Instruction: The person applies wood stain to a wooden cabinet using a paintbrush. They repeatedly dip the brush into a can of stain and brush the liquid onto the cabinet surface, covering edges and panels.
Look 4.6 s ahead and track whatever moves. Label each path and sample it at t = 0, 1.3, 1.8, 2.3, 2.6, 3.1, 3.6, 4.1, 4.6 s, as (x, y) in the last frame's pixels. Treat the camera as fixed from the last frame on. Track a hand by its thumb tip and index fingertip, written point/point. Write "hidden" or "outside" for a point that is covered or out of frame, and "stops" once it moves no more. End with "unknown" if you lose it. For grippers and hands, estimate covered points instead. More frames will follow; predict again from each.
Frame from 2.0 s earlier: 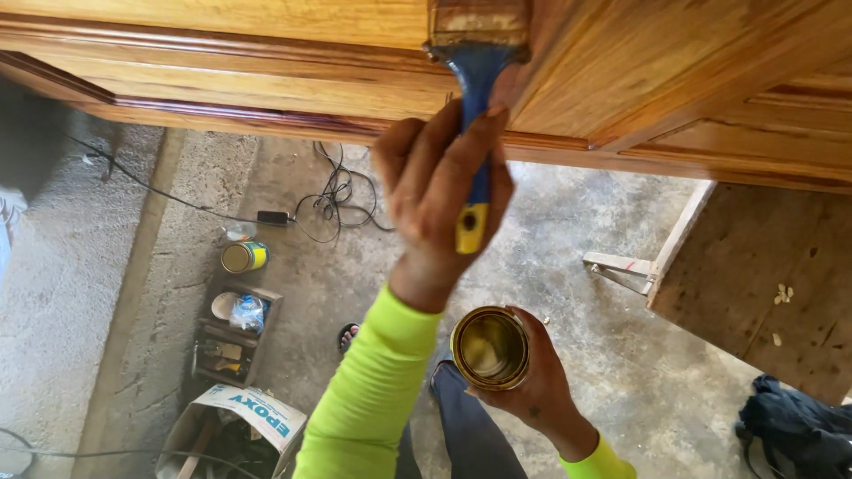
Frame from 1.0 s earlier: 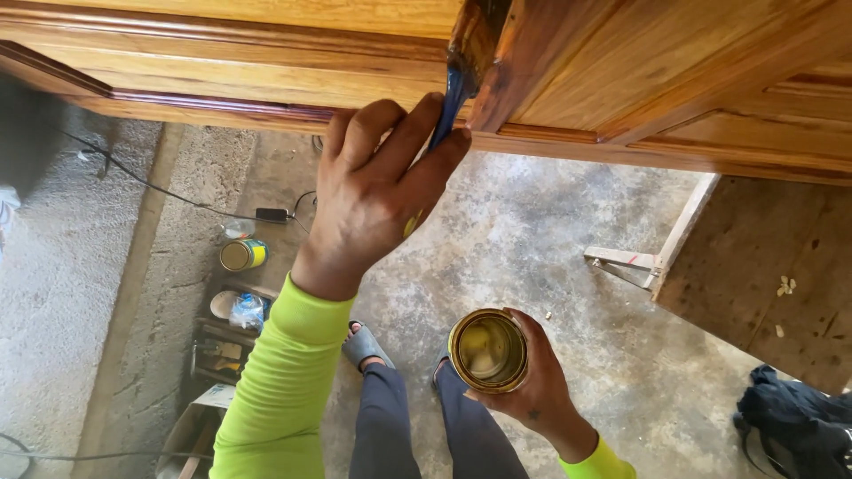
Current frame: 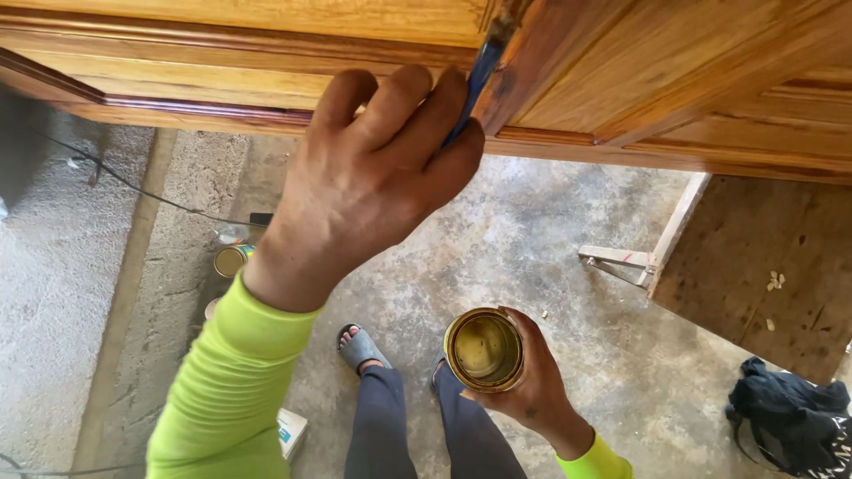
paintbrush with blue and yellow handle: (485, 64) (460, 71) (473, 84) (459, 109) (468, 135) (465, 108) (464, 138) (330, 97) (489, 106)
open can of wood stain: (485, 350) (482, 350) (484, 354) (483, 354) (479, 354) (477, 356) (476, 356) (473, 356) (468, 356)
left hand: (454, 145)/(460, 124) (459, 146)/(462, 123) (473, 157)/(479, 131) (458, 179)/(460, 155) (469, 199)/(473, 176) (470, 176)/(465, 165) (455, 203)/(459, 185) (345, 151)/(345, 149) (479, 180)/(469, 186)
right hand: (465, 392)/(506, 309) (465, 392)/(504, 309) (466, 393)/(505, 310) (464, 396)/(501, 313) (462, 396)/(498, 312) (461, 400)/(496, 314) (460, 401)/(493, 314) stops

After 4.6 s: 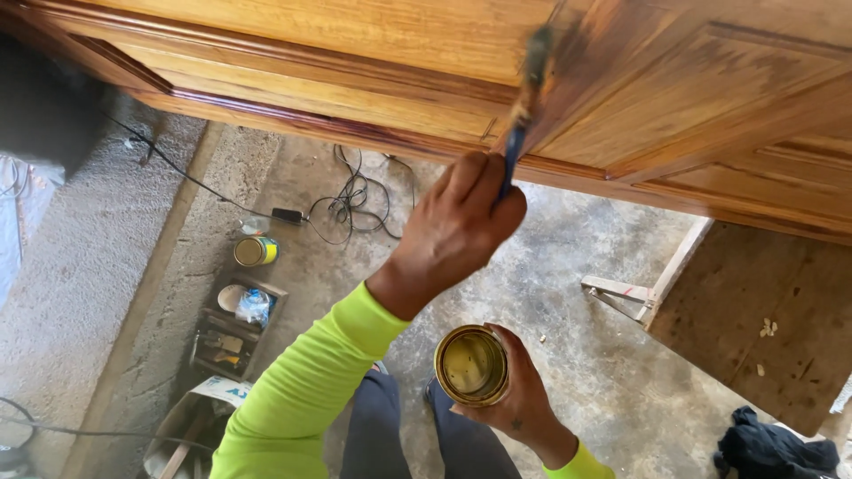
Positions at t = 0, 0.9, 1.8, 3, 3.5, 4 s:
paintbrush with blue and yellow handle: (516, 133) (189, 82) (152, 68) (141, 77) outside (145, 276)
open can of wood stain: (471, 365) (445, 368) (361, 358) (285, 373) (262, 376) (284, 390)
left hand: (501, 198)/(491, 203) (253, 131)/(258, 121) (184, 134)/(175, 146) (154, 156)/(138, 151) outside (161, 322)/(151, 300)
right hand: (454, 407)/(492, 325) (425, 407)/(468, 327) (344, 397)/(386, 317) (266, 415)/(309, 327) (243, 422)/(283, 331) (268, 433)/(308, 345)

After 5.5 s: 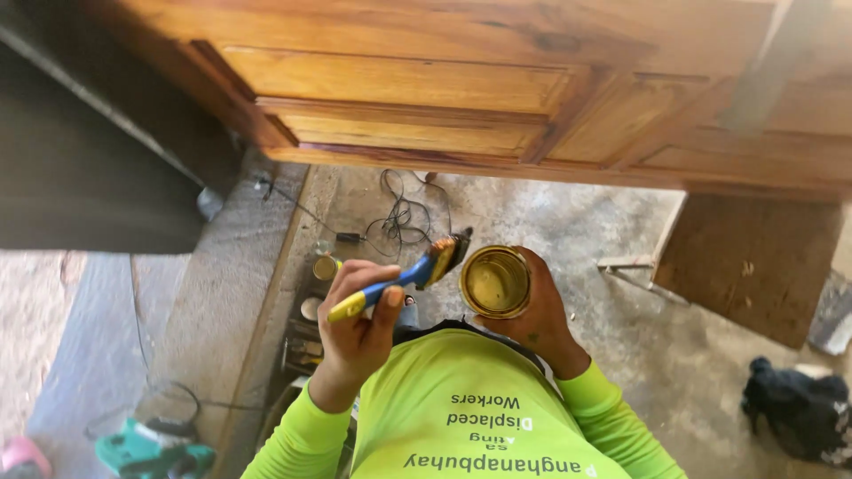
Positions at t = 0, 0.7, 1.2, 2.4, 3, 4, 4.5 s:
paintbrush with blue and yellow handle: (413, 273) (427, 266) (433, 266) (427, 267) (434, 268) (503, 151) (509, 128)
open can of wood stain: (495, 282) (442, 270) (443, 270) (441, 269) (461, 263) (550, 207) (552, 238)
left hand: (399, 286)/(391, 268) (423, 289)/(421, 268) (444, 276)/(439, 257) (424, 284)/(423, 266) (427, 283)/(422, 264) (490, 186)/(484, 171) (500, 158)/(496, 143)
right hand: (477, 319)/(516, 249) (425, 305)/(477, 239) (421, 306)/(469, 236) (421, 310)/(472, 236) (452, 304)/(488, 225) (529, 240)/(573, 178) (533, 265)/(576, 211)

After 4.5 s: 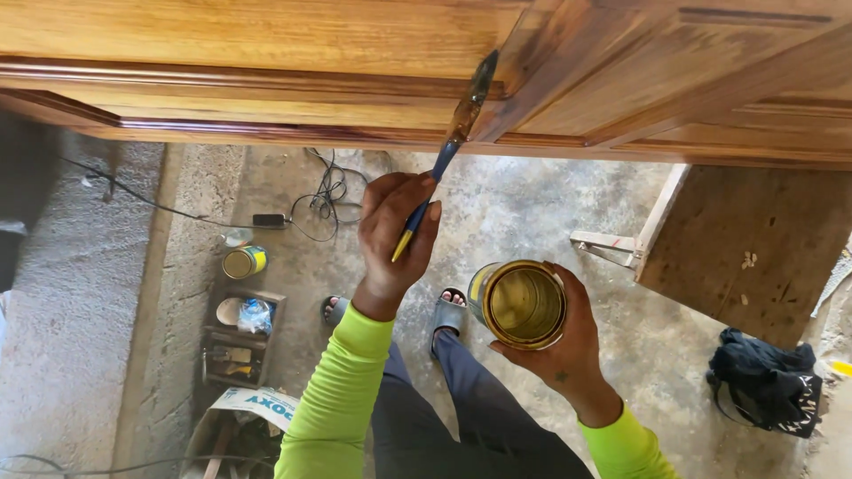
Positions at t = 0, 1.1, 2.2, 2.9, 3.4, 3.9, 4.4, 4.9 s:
paintbrush with blue and yellow handle: (447, 152) (456, 151) (378, 121) (508, 146) (507, 130) (291, 119) (444, 125) (492, 136)
open can of wood stain: (519, 303) (516, 313) (510, 320) (508, 323) (504, 323) (503, 324) (499, 328) (495, 343)
left hand: (436, 199)/(426, 180) (444, 201)/(437, 187) (391, 182)/(374, 168) (495, 199)/(490, 184) (500, 187)/(492, 177) (342, 174)/(325, 166) (451, 192)/(444, 184) (487, 191)/(481, 179)
right hand: (494, 343)/(553, 264) (491, 356)/(545, 272) (487, 361)/(534, 280) (486, 364)/(529, 285) (485, 368)/(526, 285) (484, 369)/(526, 286) (483, 373)/(520, 289) (481, 388)/(519, 303)

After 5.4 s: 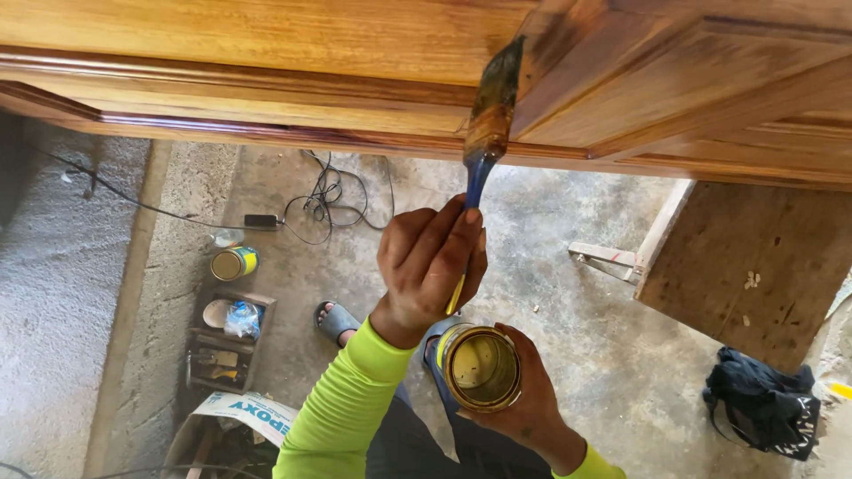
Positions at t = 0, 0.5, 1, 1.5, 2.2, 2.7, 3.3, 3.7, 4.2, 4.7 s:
paintbrush with blue and yellow handle: (479, 162) (474, 163) (455, 176) (447, 182) (327, 147) (132, 150) (284, 143) (148, 154) (231, 148) (203, 318)
open can of wood stain: (479, 367) (477, 365) (477, 367) (475, 370) (436, 370) (420, 372) (409, 377) (415, 375) (418, 375) (393, 376)
left hand: (481, 221)/(476, 208) (476, 215)/(471, 208) (448, 220)/(445, 214) (432, 232)/(422, 225) (353, 198)/(340, 193) (199, 192)/(179, 193) (308, 204)/(276, 189) (210, 202)/(168, 192) (264, 212)/(236, 209) (173, 365)/(178, 343)
right hand: (461, 413)/(508, 326) (461, 412)/(505, 326) (461, 413)/(501, 327) (460, 415)/(497, 328) (427, 413)/(456, 326) (407, 416)/(436, 328) (400, 421)/(425, 332) (402, 420)/(430, 332) (404, 419)/(435, 331) (379, 422)/(416, 334)

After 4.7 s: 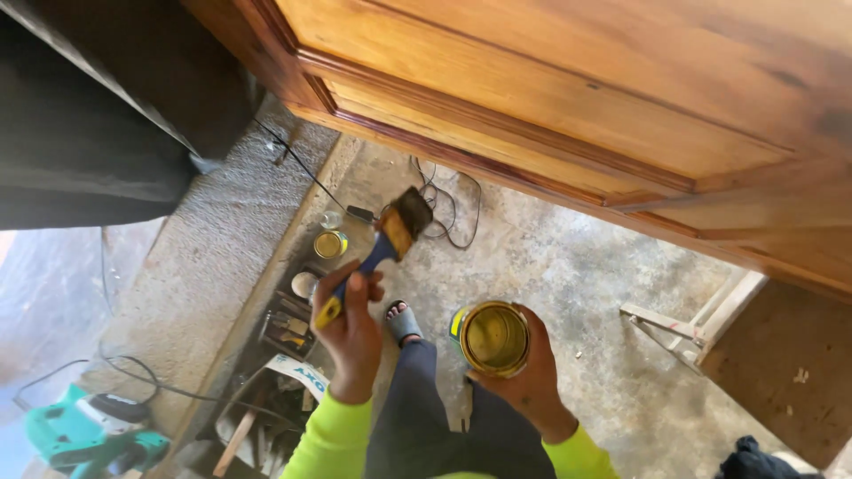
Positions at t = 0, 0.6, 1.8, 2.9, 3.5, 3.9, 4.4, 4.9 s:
paintbrush with blue and yellow handle: (379, 250) (486, 388) (524, 375) (462, 379) (486, 302) (479, 260) (494, 142) (436, 135)
open can of wood stain: (491, 338) (494, 326) (518, 356) (522, 337) (551, 262) (537, 224) (529, 220) (530, 235)
left hand: (354, 279)/(354, 265) (471, 417)/(470, 397) (541, 377)/(521, 372) (428, 393)/(431, 369) (435, 321)/(445, 306) (435, 279)/(443, 267) (471, 187)/(465, 167) (423, 181)/(416, 165)
right hand: (472, 372)/(518, 308) (469, 369)/(534, 293) (487, 394)/(548, 321) (496, 380)/(546, 300) (528, 313)/(571, 220) (517, 265)/(558, 184) (512, 261)/(552, 183) (510, 271)/(552, 199)

